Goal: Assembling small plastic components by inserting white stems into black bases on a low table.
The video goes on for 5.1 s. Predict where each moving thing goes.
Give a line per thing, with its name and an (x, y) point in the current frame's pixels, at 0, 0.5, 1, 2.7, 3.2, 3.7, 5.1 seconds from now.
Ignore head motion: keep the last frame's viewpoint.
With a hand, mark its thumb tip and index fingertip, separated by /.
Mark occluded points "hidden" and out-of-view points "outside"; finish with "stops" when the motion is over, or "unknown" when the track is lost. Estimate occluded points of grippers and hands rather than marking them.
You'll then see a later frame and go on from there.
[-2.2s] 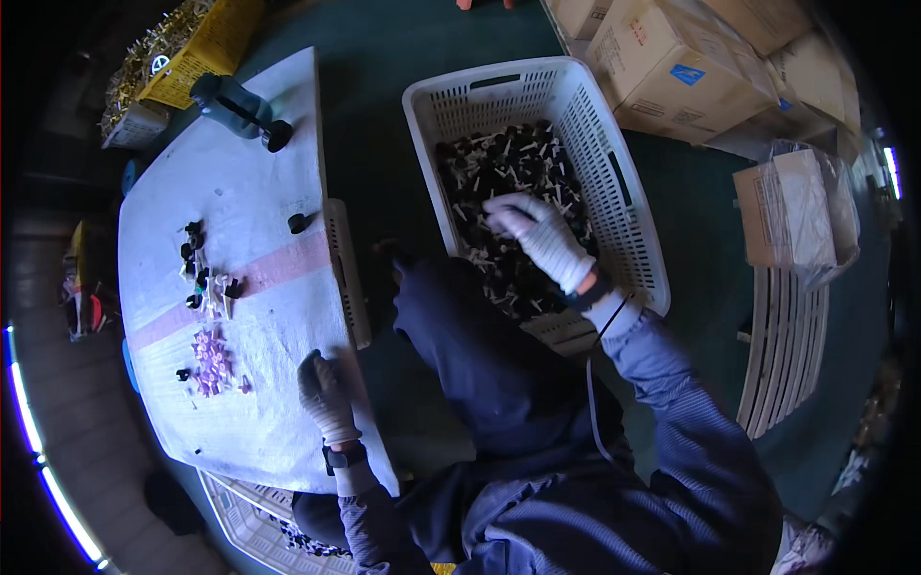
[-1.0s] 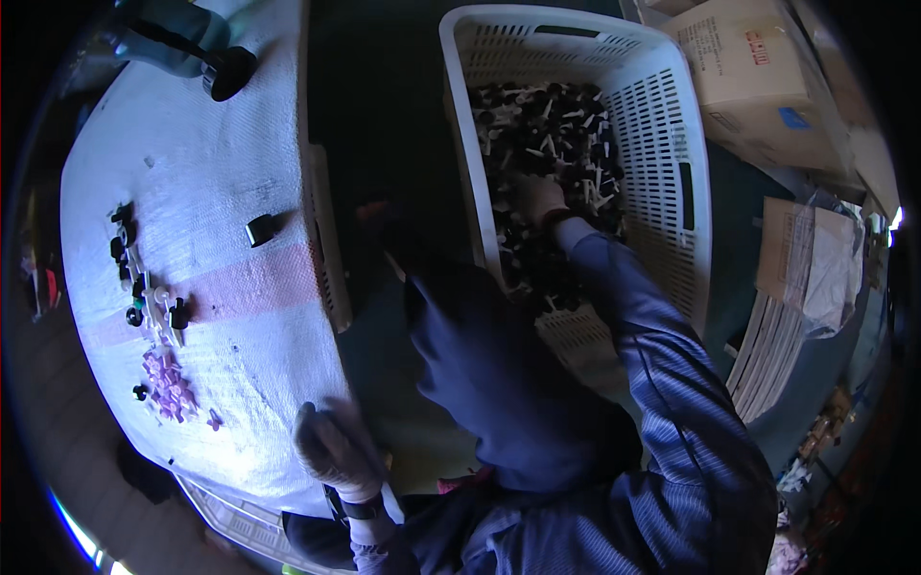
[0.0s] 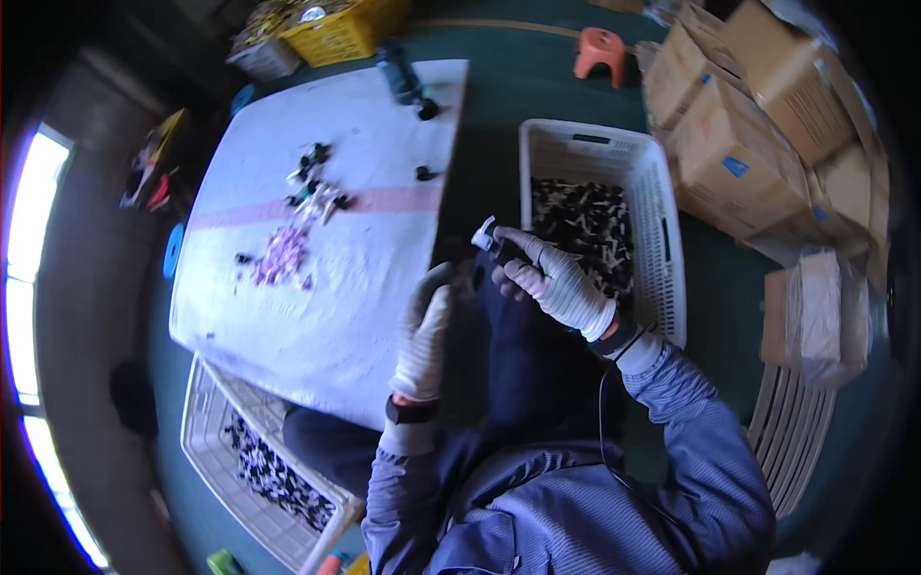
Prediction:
black pump cap with white stem: (494, 241) (389, 331) (382, 345) (399, 363) (399, 366) (390, 363) (346, 385)
left hand: (445, 290)/(449, 271) (378, 341)/(392, 317) (374, 365)/(371, 332) (391, 366)/(402, 342) (385, 369)/(398, 350) (370, 368)/(395, 342) (325, 386)/(333, 375)
right hand: (509, 268)/(494, 240) (411, 334)/(400, 316) (404, 348)/(399, 331) (421, 368)/(423, 360) (426, 369)/(425, 363) (406, 365)/(412, 376) (431, 380)/(422, 376)

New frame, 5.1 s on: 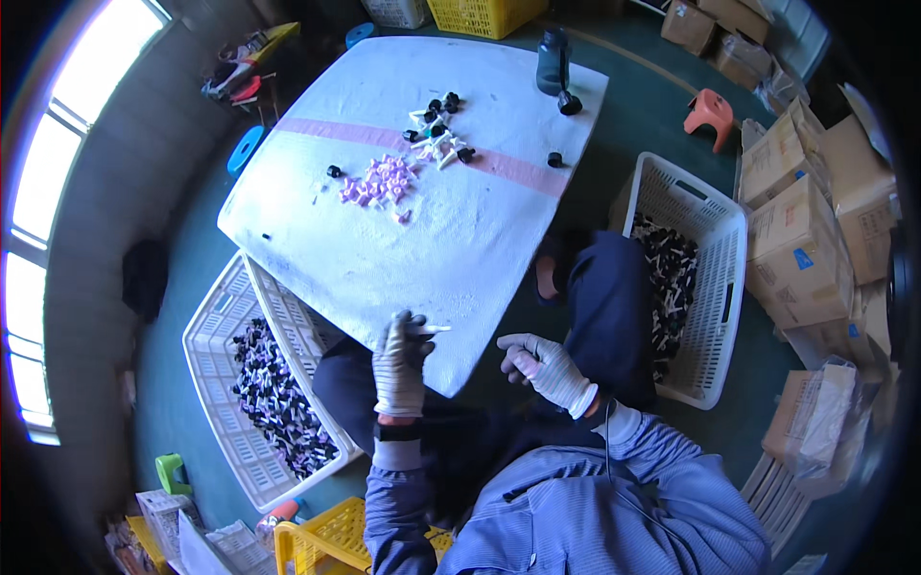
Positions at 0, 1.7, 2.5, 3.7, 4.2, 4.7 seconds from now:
black pump cap with white stem: (420, 329) (591, 351) (628, 359) (612, 416) hidden hidden
left hand: (399, 322)/(408, 314) (580, 355)/(575, 341) (602, 359)/(601, 348) (607, 417)/(608, 420) (606, 449)/(596, 472) (502, 426)/(512, 449)
right hand: (515, 351)/(502, 345) (608, 352)/(596, 346) (648, 366)/(647, 341) (616, 431)/(609, 412) (609, 473)/(602, 455) (661, 419)/(665, 409)

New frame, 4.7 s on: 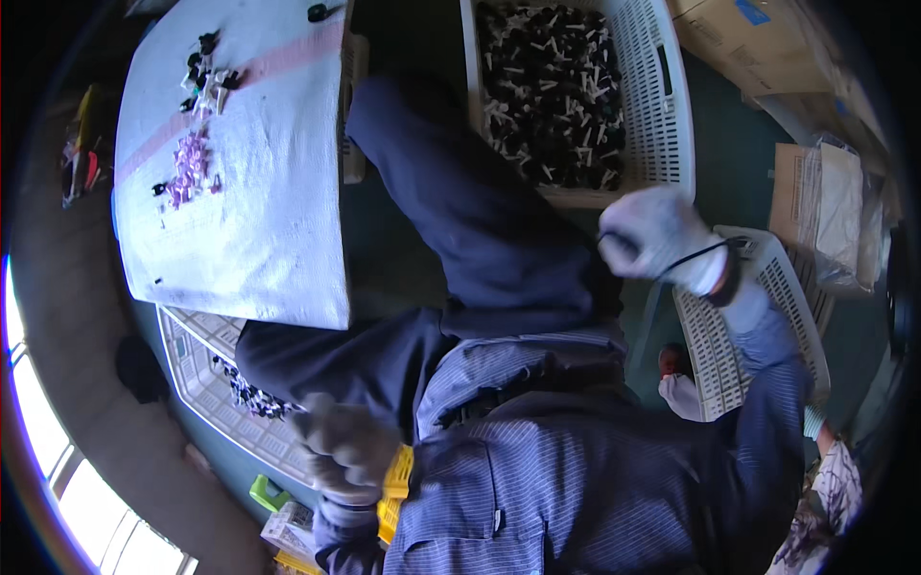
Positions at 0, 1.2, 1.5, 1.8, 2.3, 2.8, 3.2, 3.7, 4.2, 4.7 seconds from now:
black pump cap with white stem: hidden (609, 157) (612, 142) (633, 150) (624, 160) (614, 148) (619, 132) (615, 117) (584, 111) hidden
left hand: (322, 412)/(348, 431) (447, 246)/(473, 237) (470, 239)/(493, 227) (452, 243)/(474, 229) (457, 241)/(480, 227) (463, 236)/(486, 227) (474, 177)/(505, 164) (401, 156)/(424, 134) (433, 148)/(455, 130) (434, 156)/(454, 148)
right hand: (589, 275)/(591, 258) (619, 134)/(574, 147) (625, 124)/(604, 139) (634, 128)/(634, 150) (625, 153)/(617, 155) (620, 156)/(608, 150) (623, 147)/(614, 126) (608, 121)/(606, 115) (576, 112)/(577, 113) (556, 82)/(572, 78)

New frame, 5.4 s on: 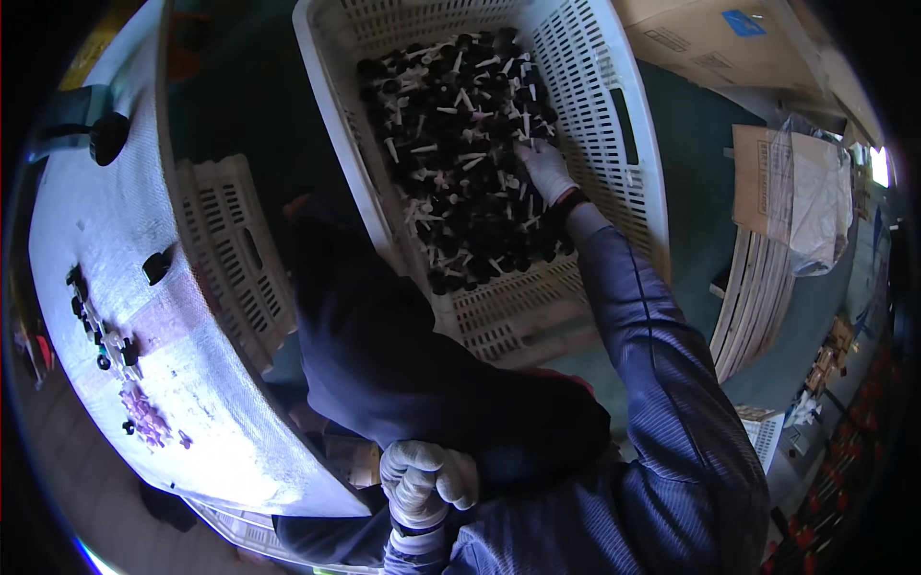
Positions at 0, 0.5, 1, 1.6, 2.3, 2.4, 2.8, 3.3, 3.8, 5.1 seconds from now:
black pump cap with white stem: hidden hidden hidden (534, 500) (513, 531) (511, 533) (574, 546) (600, 413) (566, 418) (491, 496)
black pump collar: hidden (522, 166) (525, 297) (464, 502) (461, 522) (461, 524) (389, 503) (405, 517) (417, 510) (458, 500)
left hand: (412, 474)/(433, 457) (413, 464)/(431, 436) (449, 468)/(449, 416) (451, 513)/(454, 471) (442, 526)/(452, 487) (443, 525)/(450, 488) (388, 518)/(390, 492) (392, 528)/(405, 509) (402, 523)/(417, 498) (444, 512)/(440, 487)
right hand: (520, 143)/(522, 145) (539, 164)/(528, 164) (554, 296)/(533, 275) (502, 509)/(489, 514) (488, 531)/(474, 535) (488, 531)/(474, 535) (513, 538)/(508, 550) (557, 419)/(548, 407) (528, 432)/(522, 402) (475, 500)/(471, 494)

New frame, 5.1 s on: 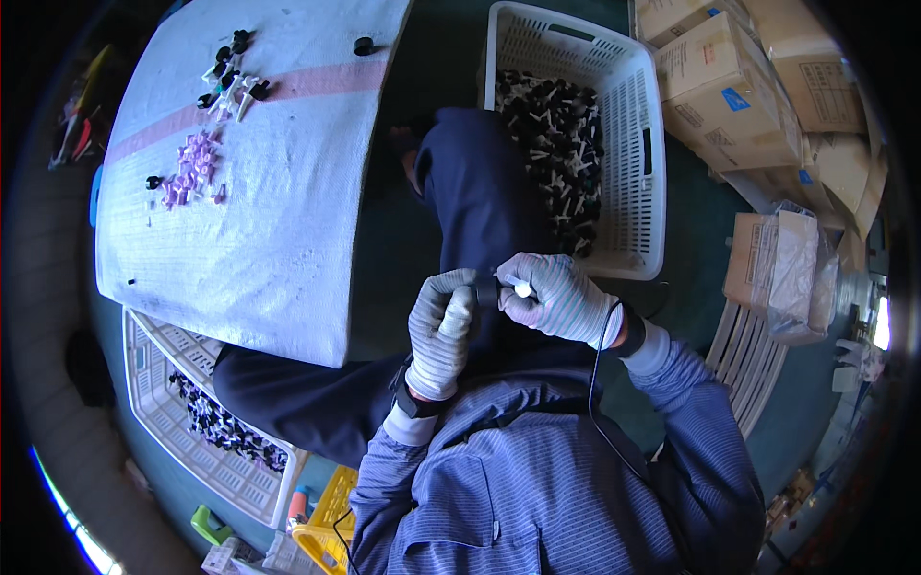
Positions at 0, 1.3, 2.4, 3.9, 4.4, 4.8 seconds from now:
black pump cap with white stem: (521, 287) (523, 289) (564, 263) (478, 290) (496, 316) (518, 298)
black pump collar: (486, 289) (494, 293) (543, 240) (452, 298) (508, 272) (547, 254)
small translucent pump stem: hidden hidden (430, 289) (432, 301) (450, 300) (463, 298)
left hand: (470, 294)/(470, 281) (490, 315)/(480, 299) (411, 300)/(427, 284) (431, 311)/(432, 285) (449, 311)/(455, 299) (439, 295)/(449, 285)
right hand: (502, 296)/(505, 277) (482, 316)/(480, 297) (568, 211)/(526, 232) (447, 303)/(447, 299) (476, 324)/(480, 319) (488, 305)/(490, 306)

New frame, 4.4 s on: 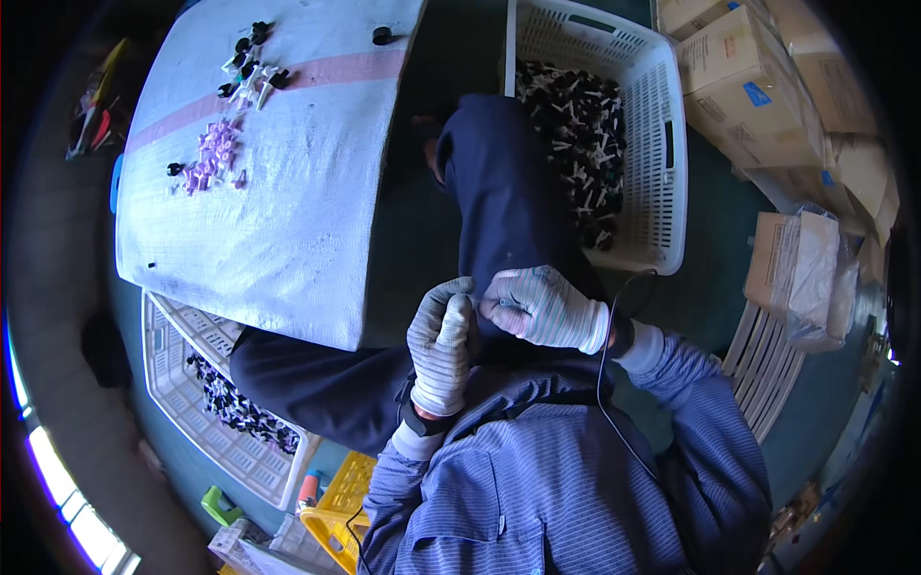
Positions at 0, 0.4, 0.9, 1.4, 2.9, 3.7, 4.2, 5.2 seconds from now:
black pump cap with white stem: (509, 303) (532, 286) (620, 245) (649, 246) (649, 222) (612, 243) (578, 252) (441, 274)
black pump collar: (523, 260) (563, 243) (606, 224) (640, 223) (639, 211) hidden hidden hidden
small translucent pump stem: (464, 286) (476, 285) (527, 239) (610, 222) (592, 231) (569, 221) (558, 233) (286, 216)
left hand: (462, 297)/(469, 286) (453, 281)/(464, 271) (513, 236)/(517, 227) (598, 217)/(602, 211) (578, 225)/(587, 219) (555, 219)/(562, 207) (544, 229)/(547, 218) (271, 258)/(273, 252)
right hand: (489, 311)/(493, 307) (502, 293)/(504, 293) (626, 206)/(604, 201) (662, 211)/(642, 205) (636, 224)/(639, 193) (598, 254)/(604, 226) (571, 266)/(569, 232) (440, 296)/(426, 251)

